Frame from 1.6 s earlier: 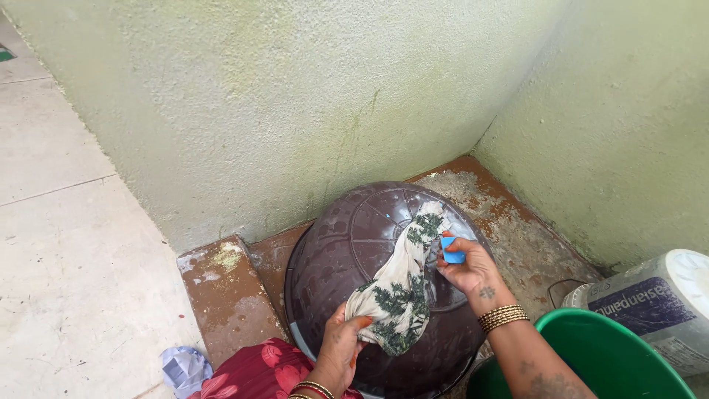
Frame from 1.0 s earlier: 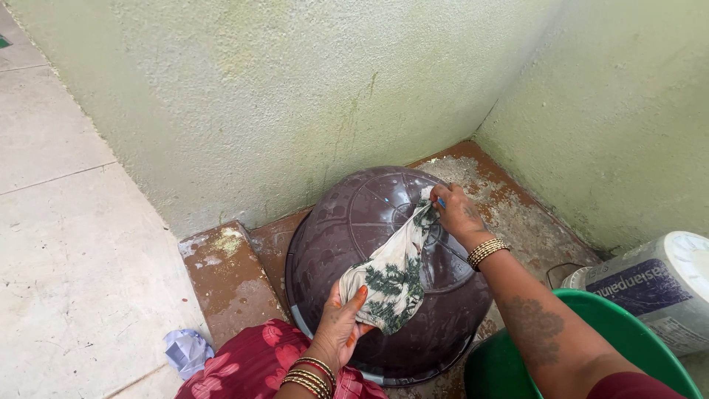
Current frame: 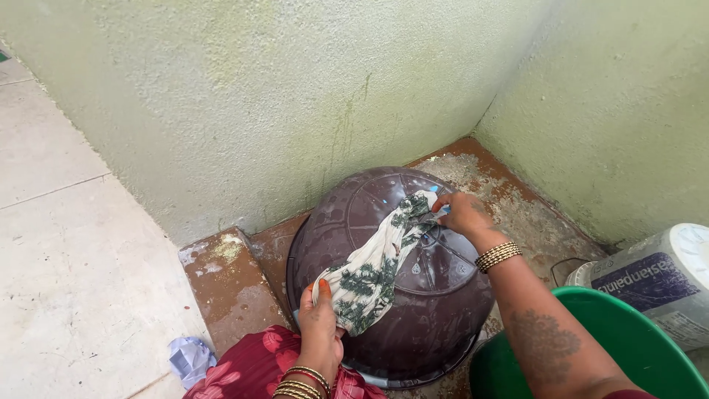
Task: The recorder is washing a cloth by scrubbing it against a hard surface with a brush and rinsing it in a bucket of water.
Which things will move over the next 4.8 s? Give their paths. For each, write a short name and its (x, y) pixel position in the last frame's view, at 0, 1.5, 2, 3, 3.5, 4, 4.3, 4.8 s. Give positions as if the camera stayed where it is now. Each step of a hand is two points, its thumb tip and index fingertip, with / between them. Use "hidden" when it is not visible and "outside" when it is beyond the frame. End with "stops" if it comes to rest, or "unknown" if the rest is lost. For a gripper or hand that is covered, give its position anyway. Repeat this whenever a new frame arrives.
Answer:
white cloth with green leaf print: (374, 264) (381, 279) (407, 235) (394, 267) (396, 261) (383, 144) (393, 227) (372, 258)
small blue soap bar: (442, 208) hidden (426, 267) (444, 236) (465, 189) (490, 133) (486, 183) (450, 206)
left hand: (324, 284)/(329, 282) (370, 313)/(360, 305) (369, 313)/(360, 305) (361, 300)/(361, 288) (373, 294)/(358, 269) (354, 167)/(345, 120) (364, 248)/(362, 217) (361, 299)/(350, 258)
right hand: (439, 216)/(437, 206) (391, 229)/(410, 207) (380, 249)/(393, 222) (438, 251)/(449, 234) (420, 197)/(432, 202) (479, 106)/(482, 112) (472, 172)/(479, 166) (412, 209)/(420, 206)

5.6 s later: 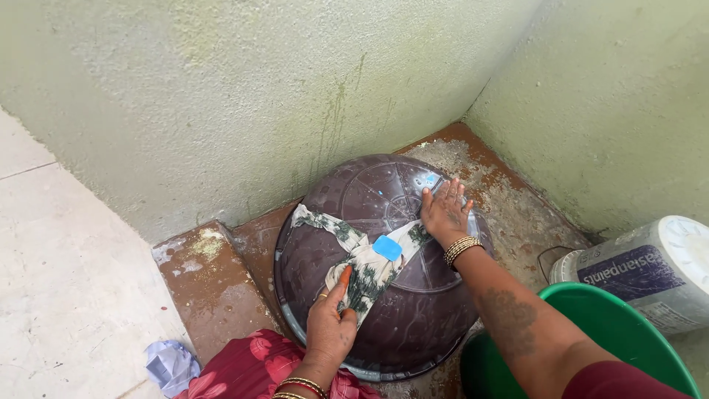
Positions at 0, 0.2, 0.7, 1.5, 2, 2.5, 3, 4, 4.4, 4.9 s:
white cloth with green leaf print: (368, 263) (362, 269) (389, 258) (384, 258) (384, 266) (372, 273) (377, 273) (383, 273) (380, 276) (378, 276)
small blue soap bar: (387, 248) (379, 252) (456, 224) hidden hidden (385, 260) (390, 265) stops
left hand: (348, 316)/(349, 269) (350, 317)/(343, 266) (371, 286)/(369, 241) (367, 299)/(399, 294) (370, 319)/(392, 322) (365, 333)/(381, 327) (366, 339)/(379, 337) (362, 340)/(381, 338) stops
right hand: (422, 198)/(445, 186) (378, 266)/(389, 237) (460, 215)/(451, 216) (459, 196)/(452, 190) (414, 206)/(407, 202) (380, 219)/(399, 194) (394, 197)/(418, 180) (403, 180)/(427, 165) (397, 179)/(420, 164) (391, 183)/(414, 169)

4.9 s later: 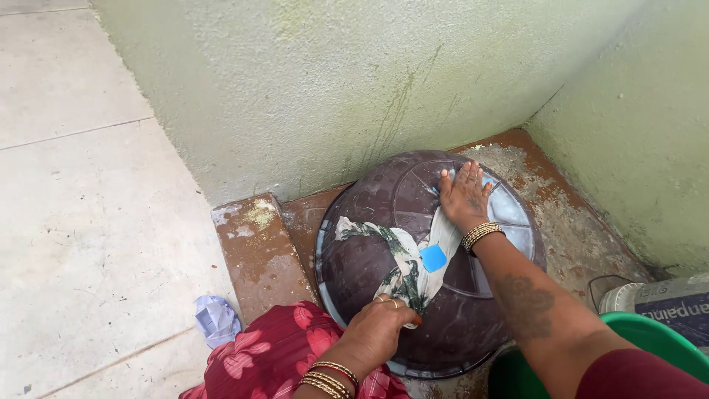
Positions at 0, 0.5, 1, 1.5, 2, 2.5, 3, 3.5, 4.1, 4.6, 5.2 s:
white cloth with green leaf print: (417, 266) (414, 259) (404, 271) (428, 239) (418, 263) (415, 263) (414, 260) (405, 270) (427, 240) (458, 216) (551, 201)
small blue soap bar: (433, 258) (433, 258) (433, 258) (433, 258) (433, 258) (433, 258) (428, 254) (429, 264) (429, 276) (501, 238) outside
left hand: (397, 321)/(417, 322) (396, 329)/(418, 327) (397, 334)/(419, 327) (403, 310)/(416, 299) (381, 322)/(396, 320) (377, 321)/(393, 319) (380, 314)/(394, 312) (379, 321)/(394, 317) (381, 309)/(389, 294) (453, 206)/(447, 191) (530, 103)/(517, 65)
right hand: (440, 176)/(464, 165) (442, 246)/(436, 237) (341, 223)/(349, 208) (478, 172)/(490, 166) (447, 178)/(469, 169) (440, 182)/(462, 169) (416, 210)/(431, 190) (405, 231)/(415, 205) (418, 281)/(427, 258) (446, 240)/(465, 194) (650, 166)/(642, 153)

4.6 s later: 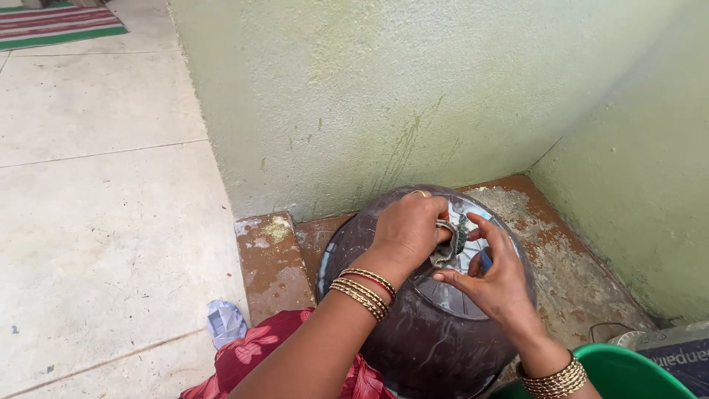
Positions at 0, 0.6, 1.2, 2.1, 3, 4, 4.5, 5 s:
white cloth with green leaf print: (450, 239) (512, 221) (435, 237) (435, 237) (435, 237) (428, 263) (433, 277) (428, 266)
small blue soap bar: (486, 262) (644, 222) hidden hidden hidden (449, 248) (463, 257) hidden
left hand: (447, 233)/(442, 219) (494, 147)/(487, 121) (433, 370)/(434, 319) (440, 360)/(441, 320) (431, 380)/(439, 318) (434, 353)/(414, 316) (389, 289)/(371, 271) (429, 334)/(417, 320)
right hand: (443, 265)/(460, 226) (602, 204)/(597, 194) (413, 261)/(418, 234) (407, 255)/(407, 227) (436, 240)/(450, 218) (436, 256)/(450, 235) (458, 251)/(463, 245) (428, 223)/(434, 217)

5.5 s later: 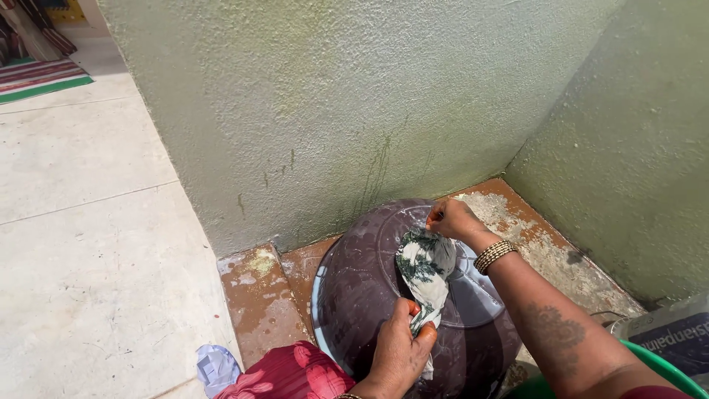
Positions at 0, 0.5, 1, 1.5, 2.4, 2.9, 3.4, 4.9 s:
white cloth with green leaf print: (427, 272) (427, 278) (428, 212) (440, 265) (433, 263) stops
left hand: (431, 324)/(419, 314) (435, 331)/(423, 321) (383, 252)/(373, 238) (401, 342)/(415, 316) (406, 344)/(410, 331) (404, 347)/(401, 346) (414, 343)/(414, 338) (403, 344)/(426, 316)
right hand: (426, 227)/(430, 223) (431, 252)/(438, 239) (469, 168)/(469, 165) (467, 240)/(468, 236) (432, 257)/(450, 237) (410, 269)/(425, 245) (424, 293)/(430, 264) unknown

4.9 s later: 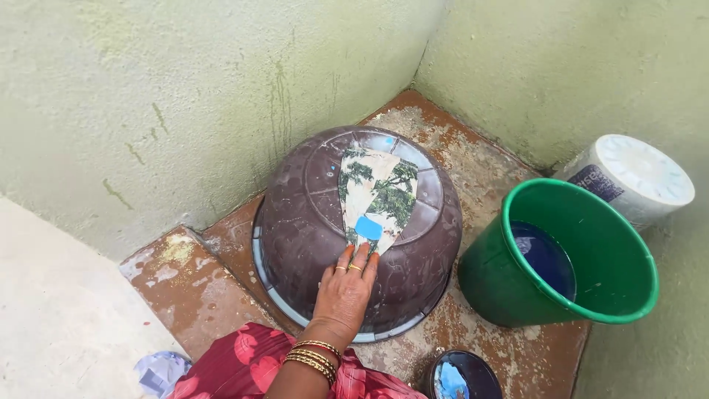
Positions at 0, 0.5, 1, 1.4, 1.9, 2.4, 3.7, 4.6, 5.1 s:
maroon scrub brush: hidden hidden (489, 347) (395, 207) (389, 199) (389, 199) (379, 173) (389, 148) (372, 177)
left hand: (356, 286)/(372, 252) (358, 285)/(371, 255) (352, 288)/(365, 253) (353, 292)/(365, 253) (354, 296)/(365, 253) (356, 289)/(365, 256) (362, 288)/(366, 269) (367, 275)/(358, 266) (366, 275)/(363, 266)

